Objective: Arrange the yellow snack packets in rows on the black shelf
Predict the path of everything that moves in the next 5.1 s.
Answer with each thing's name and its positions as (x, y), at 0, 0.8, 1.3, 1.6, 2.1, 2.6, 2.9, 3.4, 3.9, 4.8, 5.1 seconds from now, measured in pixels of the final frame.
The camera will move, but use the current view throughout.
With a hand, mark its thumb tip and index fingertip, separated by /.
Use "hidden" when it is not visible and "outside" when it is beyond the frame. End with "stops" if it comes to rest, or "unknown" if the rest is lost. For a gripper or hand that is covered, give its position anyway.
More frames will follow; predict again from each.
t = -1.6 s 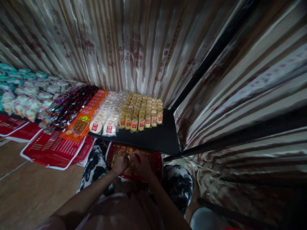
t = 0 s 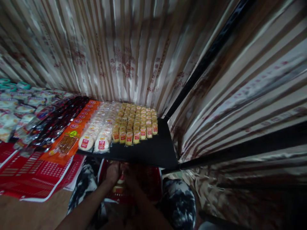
yellow snack packet: hidden (135, 171) (150, 157) (159, 145) (166, 121) (162, 116) (160, 115) stops
left hand: (117, 167)/(120, 164) (130, 165)/(131, 166) (146, 153)/(146, 146) (154, 151)/(156, 143) (159, 137)/(163, 131) (159, 137)/(161, 129) (157, 136)/(161, 130) (157, 136)/(161, 130) (157, 155)/(161, 150) (113, 168)/(114, 164) (116, 164)/(116, 164)

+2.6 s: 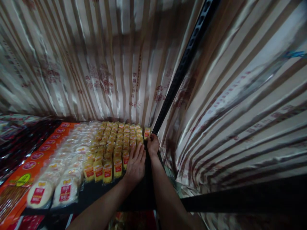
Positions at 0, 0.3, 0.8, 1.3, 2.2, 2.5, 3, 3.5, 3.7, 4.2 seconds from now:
yellow snack packet: hidden hidden hidden hidden hidden hidden hidden (105, 224) (109, 228) outside
left hand: (145, 162)/(146, 151) (142, 162)/(146, 152) (143, 162)/(147, 153) (144, 194)/(148, 184) (87, 220)/(92, 211) (94, 209)/(96, 207) (96, 215)/(95, 213) (99, 229)/(99, 227) outside outside
right hand: (149, 137)/(150, 134) (147, 135)/(146, 135) (146, 136)/(148, 133) (151, 154)/(151, 149) outside/(91, 228) unknown

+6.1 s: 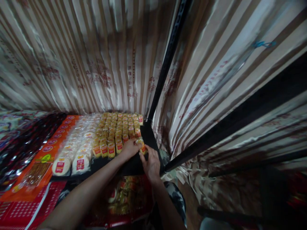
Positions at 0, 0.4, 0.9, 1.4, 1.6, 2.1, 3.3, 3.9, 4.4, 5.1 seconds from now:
yellow snack packet: (141, 146) (146, 125) (143, 121) (141, 120) (141, 121) (141, 124) stops
yellow snack packet: hidden hidden hidden hidden hidden hidden hidden (105, 201) (116, 195) (134, 163)
left hand: (140, 144)/(140, 144) (145, 131)/(147, 127) (143, 130)/(145, 127) (144, 130)/(145, 127) (145, 132)/(147, 129) (148, 166)/(151, 156) (96, 212)/(99, 210) (97, 208)/(106, 191) (111, 202)/(117, 187) (133, 170)/(131, 163)
right hand: (142, 153)/(145, 145) (146, 131)/(150, 126) (145, 127)/(145, 125) (145, 127)/(144, 126) (146, 129)/(144, 126) (149, 153)/(146, 147) unknown

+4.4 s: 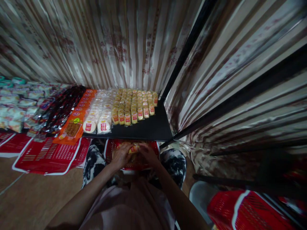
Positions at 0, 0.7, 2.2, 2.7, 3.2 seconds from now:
yellow snack packet: (134, 149) (149, 129) hidden hidden (156, 103)
left hand: (130, 154)/(135, 146) (148, 134)/(147, 130) unknown
right hand: (139, 148)/(138, 145) (152, 132)/(153, 128) unknown

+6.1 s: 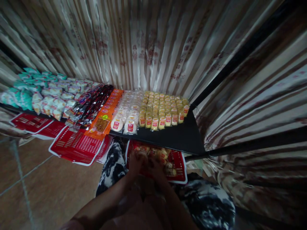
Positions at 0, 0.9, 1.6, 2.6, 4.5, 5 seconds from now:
round white cake packet: (142, 155) (118, 136) (130, 130) (133, 123) stops
left hand: (141, 157)/(138, 150) (121, 137)/(113, 126) (132, 133)/(126, 124) (130, 128)/(129, 120) (138, 156)/(142, 153) (145, 157)/(143, 155)
right hand: (146, 163)/(145, 159) (124, 143)/(121, 143) (134, 136)/(132, 136) (137, 129)/(137, 127) unknown

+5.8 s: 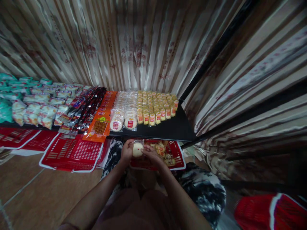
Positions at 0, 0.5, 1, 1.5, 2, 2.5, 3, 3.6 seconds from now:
round white cake packet: (138, 149) (137, 149) (133, 149) (126, 155) (129, 140) (132, 141) (128, 139) (120, 127)
left hand: (132, 144)/(134, 141) (130, 145)/(131, 145) (128, 149)/(129, 143) (123, 148)/(126, 140) (112, 135)/(112, 129) (117, 130)/(115, 121) (119, 127)/(116, 119) (111, 123)/(115, 120)
right hand: (141, 150)/(141, 148) (142, 153)/(141, 151) (143, 148)/(145, 142) (129, 156)/(130, 150) (130, 142)/(134, 138) (134, 144)/(136, 141) (130, 141)/(132, 139) (121, 130)/(124, 128)

